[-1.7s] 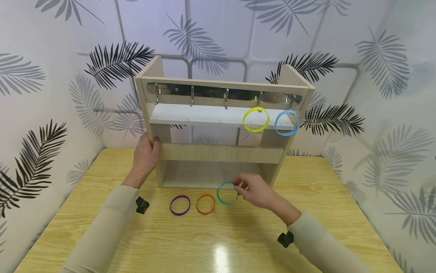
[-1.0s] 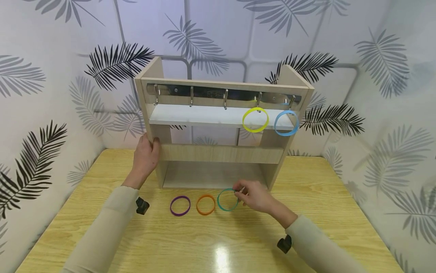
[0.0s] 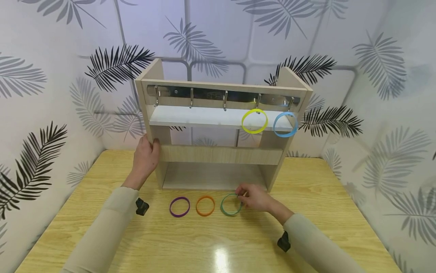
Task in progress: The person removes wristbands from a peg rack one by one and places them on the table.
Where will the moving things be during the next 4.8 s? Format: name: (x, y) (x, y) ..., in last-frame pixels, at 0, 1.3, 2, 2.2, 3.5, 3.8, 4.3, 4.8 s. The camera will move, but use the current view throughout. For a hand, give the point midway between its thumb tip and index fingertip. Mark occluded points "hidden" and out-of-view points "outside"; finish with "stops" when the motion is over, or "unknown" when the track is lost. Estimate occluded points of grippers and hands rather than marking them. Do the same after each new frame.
right hand: (237, 192) (235, 193) (238, 186) (238, 183) (249, 157) (252, 149) (257, 135) (261, 125)

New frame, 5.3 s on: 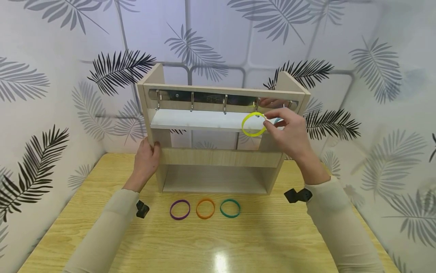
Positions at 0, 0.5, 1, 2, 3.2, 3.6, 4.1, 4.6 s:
yellow wristband: (255, 124) (254, 124) (251, 125) (252, 126) (249, 150) (251, 166) (256, 179) (261, 190)
right hand: (262, 120) (260, 117) (257, 119) (259, 120) (255, 144) (256, 159) (260, 171) (263, 180)

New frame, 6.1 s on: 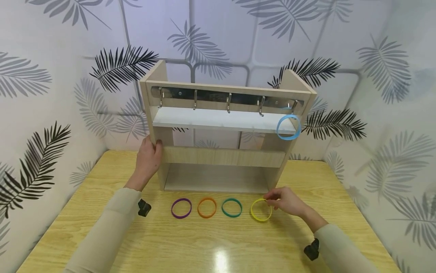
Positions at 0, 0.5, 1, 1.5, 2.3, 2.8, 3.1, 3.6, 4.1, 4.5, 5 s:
right hand: (263, 196) (262, 197) (262, 197) (263, 196) (263, 190) (264, 181) (267, 175) (277, 160) (289, 147) (298, 134) (296, 126)

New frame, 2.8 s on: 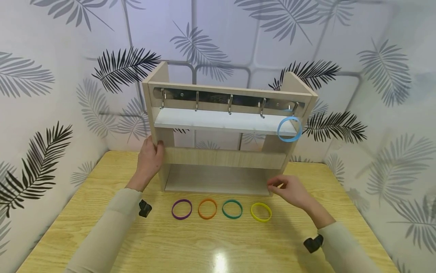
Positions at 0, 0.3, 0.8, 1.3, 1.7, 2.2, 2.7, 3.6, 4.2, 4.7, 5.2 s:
light blue wristband: (290, 129) (290, 129) (290, 129) (290, 129) (290, 129) (290, 129) (288, 129) (291, 131) (290, 142) (285, 160) (277, 177)
right hand: (265, 182) (267, 176) (278, 161) (290, 149) (299, 136) (297, 128) (293, 127) (298, 127) (295, 134) (289, 151) (279, 167)

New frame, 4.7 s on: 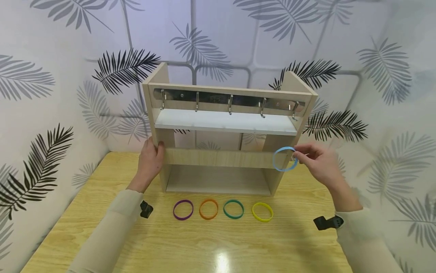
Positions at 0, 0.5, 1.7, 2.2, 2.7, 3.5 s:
light blue wristband: (285, 159) (278, 177) (256, 205) (244, 220) (240, 226) (239, 234)
right hand: (289, 151) (279, 166) (256, 192) (246, 205) (240, 213) (240, 218)

